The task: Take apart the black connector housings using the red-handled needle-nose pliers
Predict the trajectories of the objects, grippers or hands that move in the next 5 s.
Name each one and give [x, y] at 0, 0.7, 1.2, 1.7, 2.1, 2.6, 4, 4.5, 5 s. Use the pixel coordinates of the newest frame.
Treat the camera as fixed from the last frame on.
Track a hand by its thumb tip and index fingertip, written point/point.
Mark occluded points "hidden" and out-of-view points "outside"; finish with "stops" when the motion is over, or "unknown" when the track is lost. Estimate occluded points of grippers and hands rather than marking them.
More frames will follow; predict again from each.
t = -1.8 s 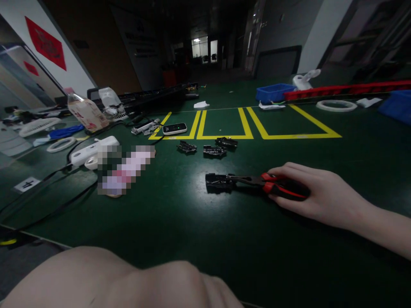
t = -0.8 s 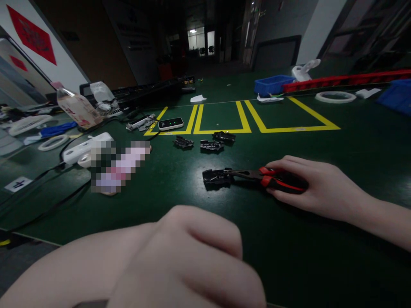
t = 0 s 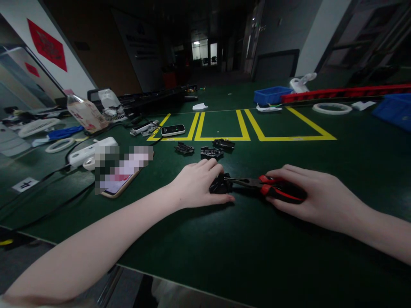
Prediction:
left hand: [235, 199]/[221, 177] [233, 195]/[223, 181] [236, 195]/[219, 186] [236, 197]/[220, 186] [234, 198]/[220, 186] [237, 200]/[222, 187] [238, 200]/[225, 181] [237, 200]/[221, 187] [236, 203]/[221, 187]
right hand: [270, 198]/[264, 179] [276, 198]/[268, 176] [270, 197]/[265, 180] [275, 199]/[267, 176] [271, 198]/[265, 182] [280, 198]/[270, 177] [275, 200]/[268, 180] [278, 201]/[269, 178] [277, 203]/[268, 183]

